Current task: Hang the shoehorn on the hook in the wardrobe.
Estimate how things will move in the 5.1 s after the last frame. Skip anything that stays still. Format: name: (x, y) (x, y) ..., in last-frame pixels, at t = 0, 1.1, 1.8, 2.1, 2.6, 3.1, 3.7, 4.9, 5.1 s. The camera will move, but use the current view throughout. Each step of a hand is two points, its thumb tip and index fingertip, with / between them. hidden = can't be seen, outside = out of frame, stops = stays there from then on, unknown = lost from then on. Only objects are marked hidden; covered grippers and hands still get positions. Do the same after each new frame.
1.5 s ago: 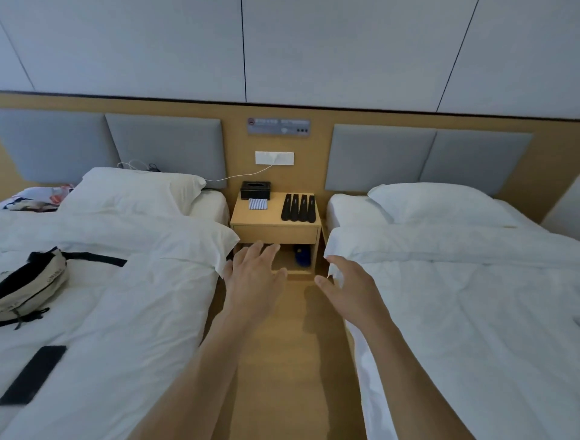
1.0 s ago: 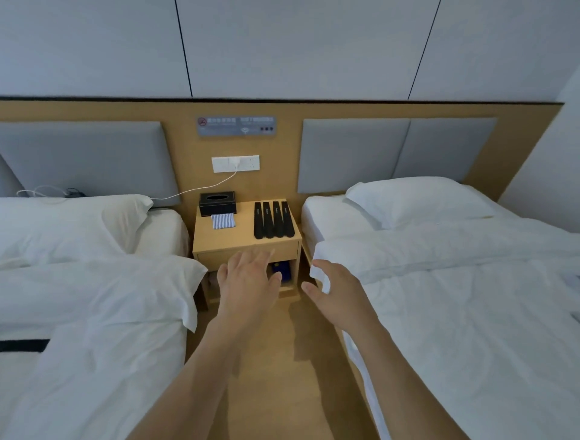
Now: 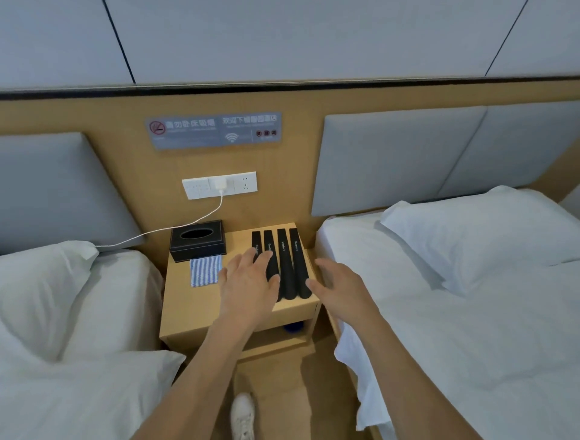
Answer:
black shoehorn: (256, 246) (259, 277) (253, 282) (265, 263) (346, 174) (491, 76) outside hidden hidden
black shoehorn: (299, 262) (298, 257) (302, 262) (320, 244) (395, 160) (554, 68) hidden hidden hidden
left hand: (277, 272)/(269, 246) (260, 268)/(249, 265) (252, 273)/(247, 276) (261, 258)/(260, 256) (335, 175)/(338, 169) (450, 87)/(455, 78) outside unknown
right hand: (306, 277)/(314, 255) (298, 266)/(306, 262) (307, 274)/(308, 268) (323, 258)/(324, 254) (389, 190)/(390, 173) (513, 121)/(528, 98) outside unknown

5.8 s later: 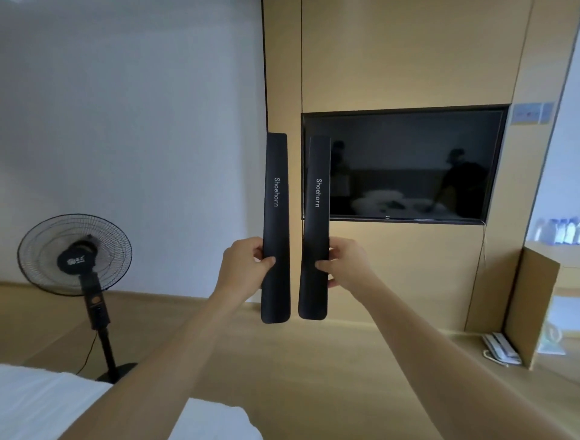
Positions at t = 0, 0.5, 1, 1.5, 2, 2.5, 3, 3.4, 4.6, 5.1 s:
black shoehorn: (276, 228) (306, 203) (290, 186) (263, 183) (232, 180) (203, 184) (169, 178) (147, 180) (63, 176) (24, 174)
black shoehorn: (316, 228) (334, 206) (311, 189) (278, 181) (243, 181) (212, 185) (177, 180) (154, 181) (72, 178) (32, 174)
left hand: (273, 256)/(274, 251) (304, 225)/(306, 222) (289, 202)/(290, 198) (261, 197)/(263, 194) (233, 191)/(233, 189) (206, 193)/(204, 191) (171, 187)/(170, 184) (149, 188)/(148, 186) (66, 184)/(65, 183) (27, 181)/(27, 179)
right hand: (317, 263)/(315, 244) (337, 231)/(333, 219) (314, 207)/(311, 197) (282, 196)/(278, 190) (249, 192)/(245, 188) (218, 194)/(213, 191) (183, 187)/(179, 185) (159, 189)/(156, 186) (78, 186)/(74, 182) (38, 182)/(34, 179)

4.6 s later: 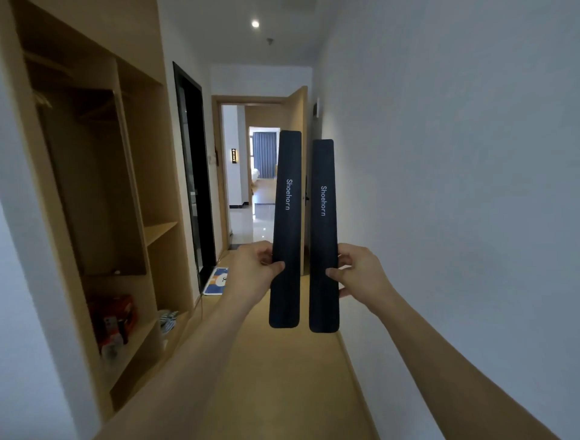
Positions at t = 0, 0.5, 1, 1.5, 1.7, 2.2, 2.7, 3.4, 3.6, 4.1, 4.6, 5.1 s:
black shoehorn: (287, 229) (273, 190) (261, 184) (248, 174) (245, 175) (227, 169) (192, 171) (135, 170) (122, 168) (99, 166) (76, 157) (57, 148)
black shoehorn: (324, 236) (294, 192) (275, 186) (260, 174) (255, 176) (235, 169) (196, 172) (141, 170) (126, 167) (103, 165) (92, 163) (88, 160)
left hand: (282, 263)/(284, 256) (272, 209)/(273, 204) (261, 197)/(262, 194) (248, 184)/(249, 181) (245, 185)/(246, 181) (228, 178)/(229, 175) (194, 180)/(194, 178) (138, 179)/(138, 176) (125, 177)/(126, 174) (101, 176)/(105, 172) (78, 168)/(81, 164) (60, 159)/(58, 155)
right hand: (327, 270)/(321, 254) (296, 212)/(293, 203) (278, 200)/(275, 194) (262, 185)/(260, 181) (258, 185)/(255, 182) (237, 178)/(236, 174) (200, 180)/(197, 176) (145, 178)/(143, 174) (131, 176)/(129, 172) (107, 175)/(108, 170) (96, 173)/(96, 167) (91, 170)/(91, 165)

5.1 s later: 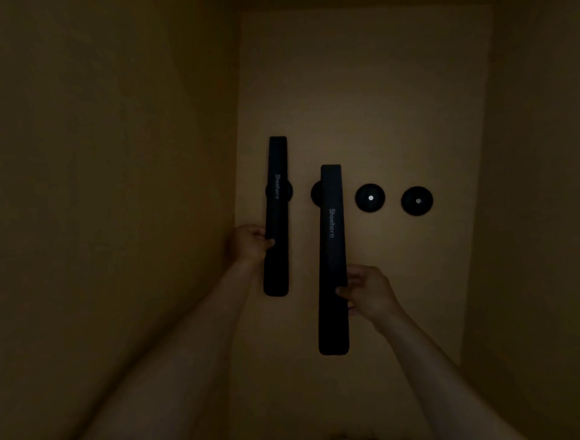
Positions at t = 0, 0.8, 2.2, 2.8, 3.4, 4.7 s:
black shoehorn: (277, 216) (275, 217) (277, 216) (276, 217) (275, 217) (272, 232)
black shoehorn: (333, 259) (324, 236) (322, 219) (322, 220) (323, 219) (341, 250)
left hand: (273, 243)/(268, 234) (270, 247)/(262, 242) (271, 243)/(268, 239) (271, 242)/(267, 238) (270, 247)/(265, 244) (330, 370)/(306, 323)
right hand: (336, 290)/(330, 275) (328, 266)/(322, 252) (330, 248)/(334, 243) (328, 248)/(332, 245) (329, 253)/(334, 250) (402, 408)/(413, 363)

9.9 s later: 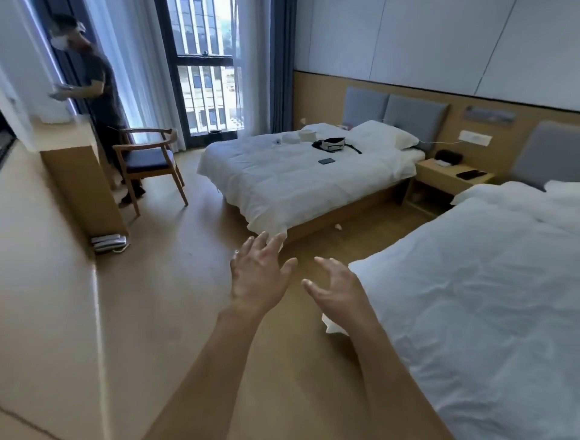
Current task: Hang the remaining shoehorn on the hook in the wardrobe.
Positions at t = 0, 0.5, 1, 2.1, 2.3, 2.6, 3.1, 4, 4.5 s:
left hand: (294, 258)/(282, 230) (282, 181)/(278, 167) (309, 149)/(307, 140) (380, 127)/(383, 122) (396, 123)/(398, 119) (414, 127)/(416, 123) (444, 123)/(447, 120) (471, 145)/(471, 145) (465, 167)/(461, 168)
right hand: (302, 277)/(315, 255) (285, 195)/(296, 187) (315, 161)/(324, 156) (385, 135)/(396, 132) (403, 129)/(412, 126) (420, 130)/(429, 128) (447, 125)/(456, 124) (479, 148)/(485, 149) (472, 170)/(477, 174)

